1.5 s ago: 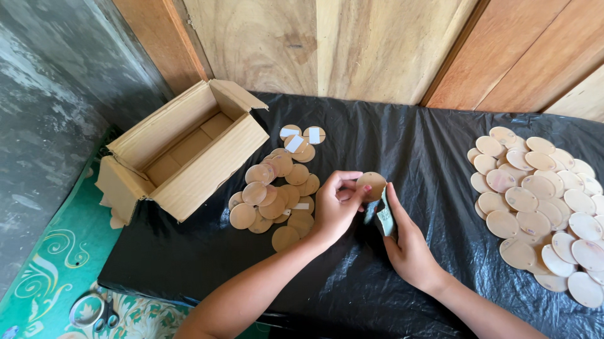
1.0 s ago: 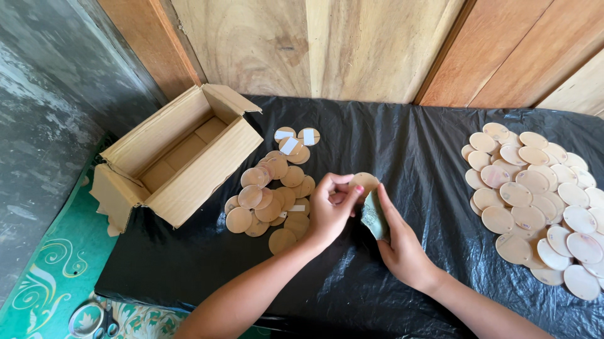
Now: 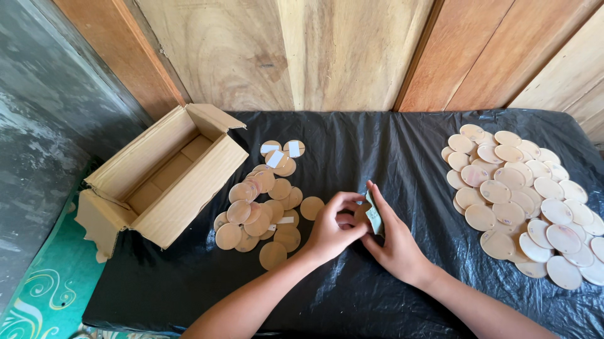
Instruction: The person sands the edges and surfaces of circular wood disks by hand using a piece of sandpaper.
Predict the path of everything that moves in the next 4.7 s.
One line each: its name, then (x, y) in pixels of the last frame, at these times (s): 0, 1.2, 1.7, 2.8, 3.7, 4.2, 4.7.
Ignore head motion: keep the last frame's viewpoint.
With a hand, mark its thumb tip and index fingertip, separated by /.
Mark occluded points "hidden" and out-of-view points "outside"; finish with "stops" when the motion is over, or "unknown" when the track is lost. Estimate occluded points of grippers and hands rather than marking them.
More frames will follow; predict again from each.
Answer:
folded sandpaper piece: (373, 215) (373, 215) (376, 217) (364, 223) (374, 222) stops
round wood disk: (363, 215) (365, 218) (365, 220) (354, 207) (361, 225) (355, 213) (350, 200)
left hand: (367, 225)/(365, 200) (372, 229)/(369, 205) (369, 225)/(371, 211) (350, 200)/(350, 197) (368, 234)/(369, 214) (358, 226)/(359, 222) (351, 207)/(347, 197)
right hand: (362, 233)/(373, 184) (363, 231)/(374, 183) (360, 237)/(380, 182) (352, 244)/(366, 187) stops

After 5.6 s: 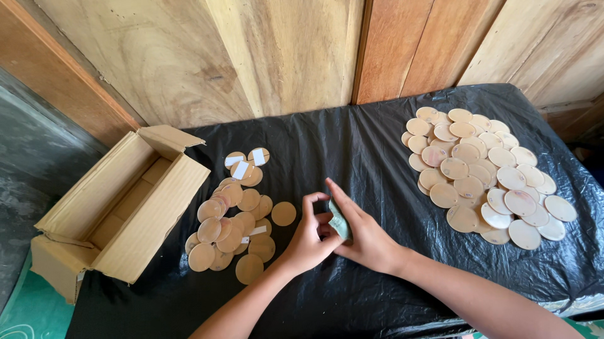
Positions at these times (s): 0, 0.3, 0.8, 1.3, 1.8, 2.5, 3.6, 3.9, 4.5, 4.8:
folded sandpaper piece: (338, 220) (338, 220) (342, 219) (343, 218) (339, 216) (342, 219) (339, 220) (338, 220) (360, 193) (505, 196)
round wood disk: (322, 203) (324, 204) (325, 203) (327, 202) (329, 201) hidden (327, 214) (332, 227) (343, 212) (474, 204)
left hand: (343, 233)/(332, 201) (324, 206)/(311, 193) (342, 232)/(329, 197) (338, 216)/(335, 205) (330, 207)/(321, 193) (339, 230)/(335, 201) (331, 211)/(316, 199) (331, 223)/(324, 203) (332, 216)/(321, 205) (324, 212)/(318, 201)
right hand: (328, 245)/(331, 183) (325, 242)/(333, 182) (333, 237)/(334, 180) (330, 232)/(338, 178) (329, 229)/(338, 177) (333, 239)/(337, 181) (323, 246)/(333, 180) (324, 250)/(329, 186) (345, 211)/(354, 170) (471, 201)/(498, 173)

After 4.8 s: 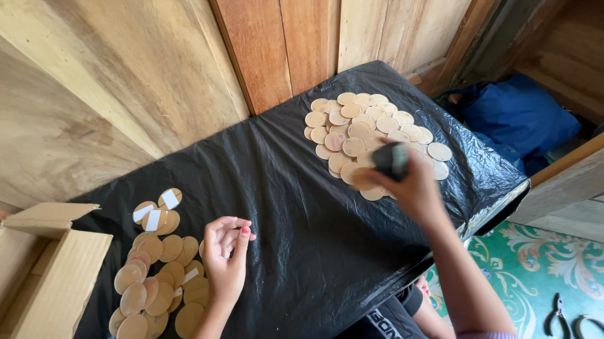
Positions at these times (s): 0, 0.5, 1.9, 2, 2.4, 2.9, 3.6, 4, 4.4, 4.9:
folded sandpaper piece: (391, 160) (424, 174) (262, 212) (262, 213) (248, 236) (245, 234) (242, 235) (242, 226) (245, 220) (245, 220)
round wood disk: (364, 178) (398, 195) stops
round wood disk: (204, 250) hidden (226, 224) (237, 225) (223, 226) (226, 223) (223, 218) (233, 223) (248, 233) (262, 235)
left hand: (247, 232)/(237, 223) (242, 230)/(233, 221) (232, 222)/(218, 213) (237, 219)/(221, 205) (228, 222)/(223, 217) (231, 224)/(229, 220) (229, 222)/(217, 215) (242, 225)/(234, 214) (255, 227)/(246, 216) (261, 231)/(257, 221)
right hand: (367, 174)/(380, 143) (399, 187)/(423, 178) (260, 213)/(247, 195) (263, 216)/(237, 188) (269, 241)/(231, 208) (252, 251)/(231, 208) (248, 256)/(228, 211) (246, 262)/(234, 203) (243, 259)/(237, 197) (250, 249)/(235, 197)

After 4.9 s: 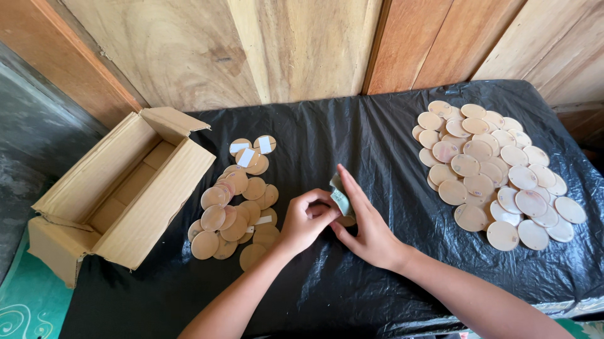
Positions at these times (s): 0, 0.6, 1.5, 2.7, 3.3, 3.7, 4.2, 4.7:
folded sandpaper piece: (340, 196) (333, 199) (341, 195) (338, 197) (343, 192) (331, 203) (330, 205) (340, 196)
round wood disk: (345, 216) (324, 189) (342, 213) (342, 222) (341, 209) (323, 184) (322, 184) (330, 192)
left hand: (339, 210)/(339, 200) (328, 204)/(320, 181) (338, 210)/(337, 191) (343, 218)/(342, 199) (349, 217)/(343, 193) (324, 195)/(316, 174) (318, 189)/(310, 178) (332, 202)/(322, 176)
right hand: (332, 224)/(341, 170) (332, 225)/(336, 175) (333, 226)/(343, 170) (329, 234)/(339, 174) (339, 221)/(347, 169) (328, 231)/(336, 177) (328, 234)/(333, 180) (334, 224)/(344, 171)

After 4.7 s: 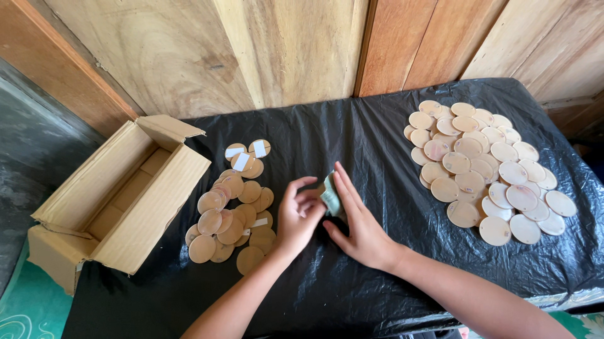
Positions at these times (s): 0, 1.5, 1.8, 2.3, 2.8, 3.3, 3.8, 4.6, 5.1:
folded sandpaper piece: (331, 196) (332, 198) (330, 199) (329, 201) (328, 208) (378, 170) (565, 130) (520, 104) (366, 155)
round wood disk: (323, 193) (335, 218) (322, 189) (323, 207) (346, 196) (376, 183) (526, 132) hidden hidden
left hand: (325, 203)/(315, 178) (328, 208)/(332, 197) (325, 201)/(315, 180) (321, 199)/(318, 182) (323, 215)/(310, 182) (315, 194)/(309, 181) (306, 192)/(302, 179) (295, 185)/(288, 172) (252, 165)/(253, 155)
right hand: (327, 224)/(334, 171) (324, 226)/(334, 173) (326, 226)/(335, 172) (319, 236)/(326, 176) (323, 234)/(326, 184) (361, 186)/(370, 169) (540, 128)/(562, 133) (497, 112)/(516, 117) (357, 169)/(368, 167)

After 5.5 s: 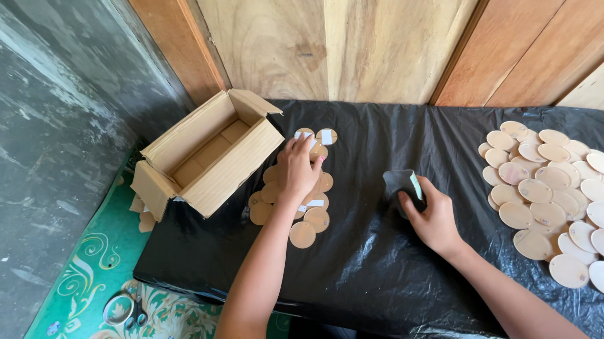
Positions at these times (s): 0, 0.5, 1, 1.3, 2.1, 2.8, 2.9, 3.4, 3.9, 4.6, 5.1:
folded sandpaper piece: (403, 188) (416, 185) (406, 195) (392, 204) (396, 195) (389, 203) (390, 202) (389, 201) (394, 196) (388, 199) (393, 194)
round wood disk: hidden (314, 154) (390, 187) (376, 178) (386, 199) (377, 184) (379, 187) (376, 181) (382, 190) (378, 184) (379, 183)
wood disk with white label: (310, 146) (319, 148) (337, 164) stops
left hand: (321, 157)/(313, 135) (331, 155)/(318, 140) (391, 194)/(387, 192) (373, 182)/(366, 176) (387, 196)/(385, 185) (373, 183)/(371, 176) (376, 186)/(376, 178) (377, 192)/(372, 177) (382, 201)/(386, 180) (373, 187)/(371, 178) (379, 192)/(372, 177)
right hand: (404, 196)/(406, 182) (416, 192)/(416, 180) (411, 208)/(401, 169) (407, 221)/(394, 176) (394, 221)/(397, 170) (382, 225)/(393, 172) (383, 223)/(395, 172) (385, 219)/(394, 172) (384, 222)/(398, 170) (377, 228)/(394, 173) (384, 219)/(400, 170)

